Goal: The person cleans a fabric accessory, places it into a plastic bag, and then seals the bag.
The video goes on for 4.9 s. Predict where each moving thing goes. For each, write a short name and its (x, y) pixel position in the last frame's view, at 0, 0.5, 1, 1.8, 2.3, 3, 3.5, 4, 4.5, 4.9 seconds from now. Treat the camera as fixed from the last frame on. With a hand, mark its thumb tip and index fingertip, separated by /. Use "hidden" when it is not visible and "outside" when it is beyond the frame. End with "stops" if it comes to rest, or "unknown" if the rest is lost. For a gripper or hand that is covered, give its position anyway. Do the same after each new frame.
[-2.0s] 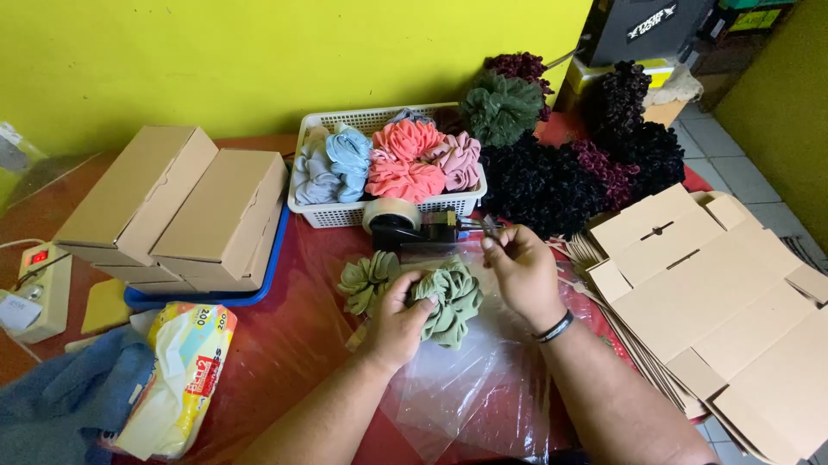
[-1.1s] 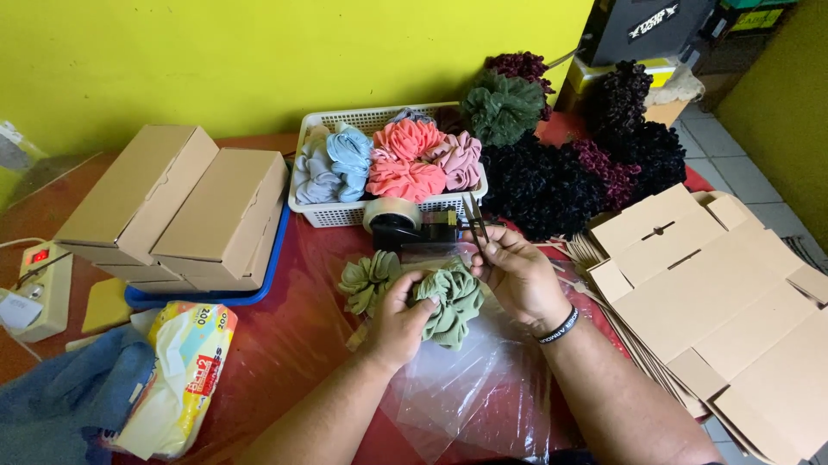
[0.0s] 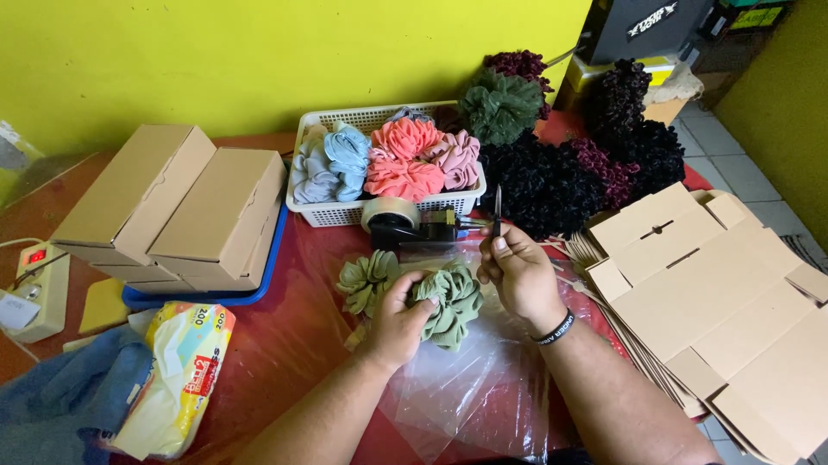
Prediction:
sage green fabric scrunchie: (449, 305) (448, 304) (445, 300) (437, 312) (440, 313) (442, 317) (443, 329) stops
black thread snips: (497, 218) (492, 225) (491, 232) (459, 273) (466, 267) (470, 265) (455, 280) (444, 282) stops
left hand: (441, 304)/(436, 279) (440, 302)/(437, 277) (430, 299)/(432, 275) (432, 297)/(432, 276) (427, 288)/(433, 281) (417, 283)/(426, 282) (419, 282)/(430, 280) (424, 281)/(434, 282) stops
right hand: (497, 237)/(481, 232) (494, 243)/(478, 240) (493, 247)/(477, 243) (443, 290)/(447, 271) (445, 290)/(449, 271) (454, 274)/(452, 280) (453, 286)/(435, 262) (448, 287)/(433, 267) (449, 284)/(433, 270) (454, 280)/(440, 277)

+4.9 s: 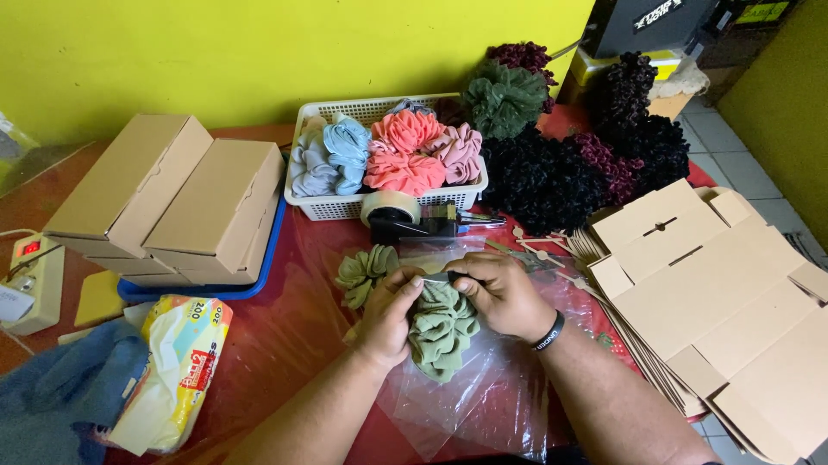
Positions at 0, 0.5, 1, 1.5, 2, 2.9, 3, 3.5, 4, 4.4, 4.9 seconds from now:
sage green fabric scrunchie: (441, 328) (441, 324) (450, 303) (445, 294) (440, 287) (441, 292) (440, 291) (438, 295) (445, 306) (445, 304) (442, 319)
black thread snips: (449, 276) (467, 269) (476, 253) (485, 243) (480, 265) (480, 251) (483, 249) (478, 278) (471, 268) (475, 241) (455, 283)
left hand: (428, 280)/(435, 277) (430, 279)/(438, 278) (473, 320)/(454, 285) (440, 308)/(433, 272) (432, 302)/(425, 267) (433, 299)/(426, 269) (431, 296)/(424, 268) (430, 287)/(429, 268) (424, 292)/(429, 280) (425, 293)/(426, 281) (424, 294)/(422, 283)
right hand: (455, 276)/(441, 272) (451, 283)/(447, 266) (463, 260)/(459, 272) (469, 250)/(465, 260) (490, 278)/(475, 260) (497, 254)/(467, 259) (503, 255)/(469, 260) (463, 291)/(466, 269) (457, 272)/(453, 274) (483, 255)/(460, 249) (446, 295)/(442, 267)

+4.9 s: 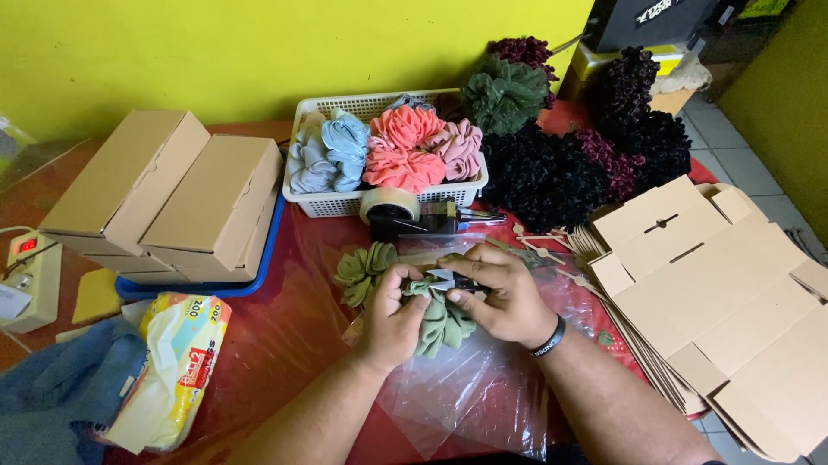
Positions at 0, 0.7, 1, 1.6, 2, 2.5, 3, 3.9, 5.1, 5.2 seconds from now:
sage green fabric scrunchie: (441, 316) (440, 317) (440, 317) (441, 310) (445, 309) (441, 314) (440, 313) (441, 322) (446, 287) (440, 284)
black thread snips: (454, 280) (453, 281) (455, 280) (480, 265) (477, 255) (474, 270) (469, 281) (458, 279) (486, 237) (491, 232)
left hand: (423, 291)/(422, 280) (425, 293)/(421, 276) (424, 293)/(421, 278) (420, 289)/(420, 273) (433, 284)/(437, 264) (429, 288)/(432, 268) (425, 282)/(427, 270) (420, 280)/(432, 275) (456, 302)/(432, 273) (439, 285)/(430, 271)
right hand: (445, 293)/(441, 264) (445, 288)/(439, 265) (445, 286)/(439, 267) (463, 270)/(461, 237) (463, 269)/(466, 244) (449, 282)/(458, 272) (453, 293)/(457, 271) (444, 285)/(451, 270) (477, 246)/(472, 251) (506, 239)/(480, 250)

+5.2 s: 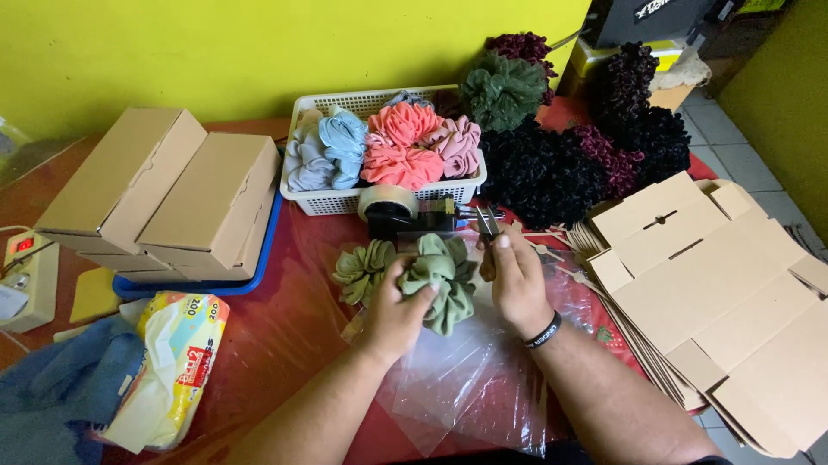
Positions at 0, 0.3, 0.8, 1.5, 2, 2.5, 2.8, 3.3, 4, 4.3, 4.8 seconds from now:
sage green fabric scrunchie: (439, 282) (433, 284) (435, 300) (447, 290) (444, 297) (441, 292) (443, 290) (443, 292) (429, 285) (433, 288) (436, 284)
black thread snips: (489, 229) (463, 268) (467, 267) (470, 244) (473, 255) (462, 269) (469, 251) (468, 250) (464, 275) (468, 273) (474, 263)
left hand: (437, 283)/(428, 269) (413, 266)/(426, 268) (421, 265)/(430, 288) (441, 289)/(436, 281) (431, 273)/(435, 297) (430, 277)/(433, 295) (423, 277)/(433, 281) (431, 283)/(432, 276) (418, 272)/(426, 266) stops
right hand: (504, 236)/(478, 247) (472, 272)/(446, 262) (440, 288)/(447, 260) (443, 252)/(445, 262) (453, 262)/(452, 256) (439, 284)/(453, 263) (442, 264)/(444, 260) (450, 257)/(452, 251) (450, 278)/(447, 266) (448, 276)/(445, 271) (462, 273)/(456, 254)

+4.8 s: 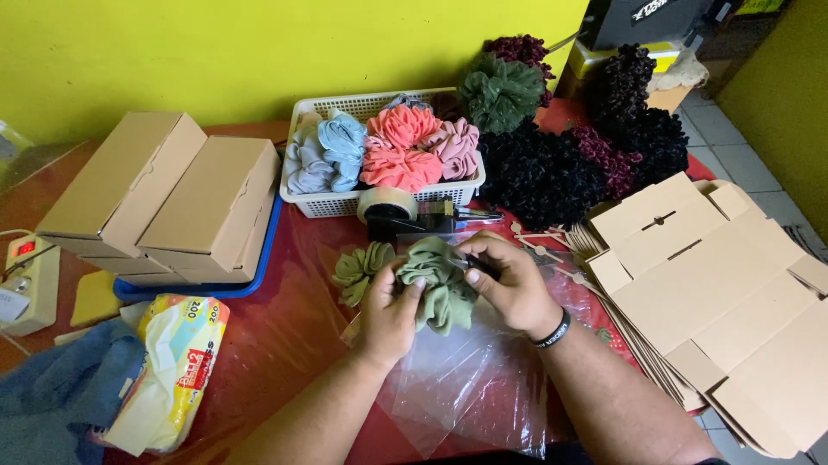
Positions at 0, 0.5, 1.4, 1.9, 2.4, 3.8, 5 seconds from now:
sage green fabric scrunchie: (436, 285) (436, 293) (439, 294) (392, 263) (431, 289) (517, 225) outside
black thread snips: (474, 264) (455, 275) (463, 260) hidden hidden (472, 287) (472, 287)
clear plastic bag: hidden hidden hidden hidden hidden (481, 385) (444, 424)
left hand: (423, 277)/(422, 263) (422, 275)/(426, 266) (423, 279)/(429, 269) (377, 255)/(375, 246) (420, 279)/(424, 260) (505, 451)/(522, 428) (458, 401)/(447, 391)
right hand: (461, 274)/(455, 255) (442, 282)/(431, 256) (468, 265)/(449, 261) (468, 245)/(463, 232) (438, 291)/(430, 254) (524, 211)/(532, 201) (523, 416)/(508, 394)

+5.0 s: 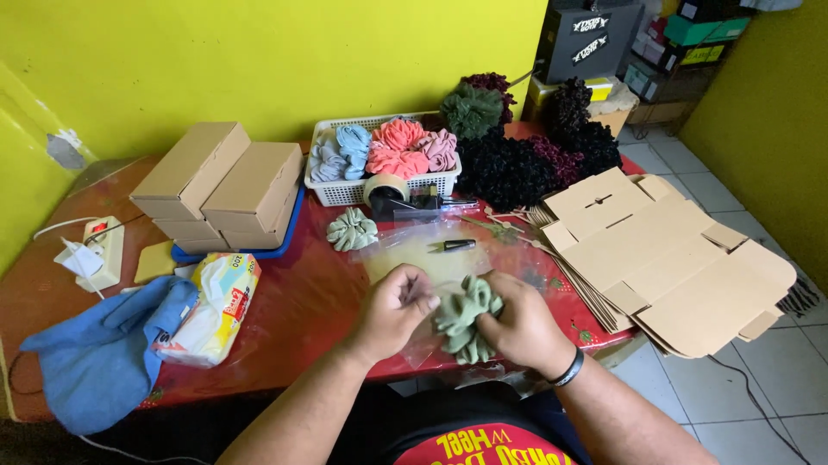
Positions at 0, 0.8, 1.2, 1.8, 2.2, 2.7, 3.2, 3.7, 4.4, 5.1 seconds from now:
sage green fabric scrunchie: (467, 318) (504, 263) stops
clear plastic bag: (427, 314) (438, 292) (437, 314) (427, 336) (432, 334) (432, 311) (440, 304) (461, 285) (433, 319) (422, 329)
left hand: (437, 297)/(429, 290) (427, 287)/(423, 279) (439, 302)/(435, 295) (454, 316)/(463, 311) (451, 314)/(457, 310) (439, 308)/(438, 301) (428, 327)/(436, 283) (399, 326)/(418, 295) (443, 321)/(424, 275) (414, 317)/(423, 303)
right hand: (487, 316)/(476, 300) (504, 254)/(508, 223) (474, 281)/(475, 271) (464, 305)/(467, 303) (522, 298)/(511, 298) (598, 290)/(586, 275) (483, 287)/(483, 296) (516, 261)/(519, 287) (454, 327)/(442, 310) (438, 361)/(419, 321)

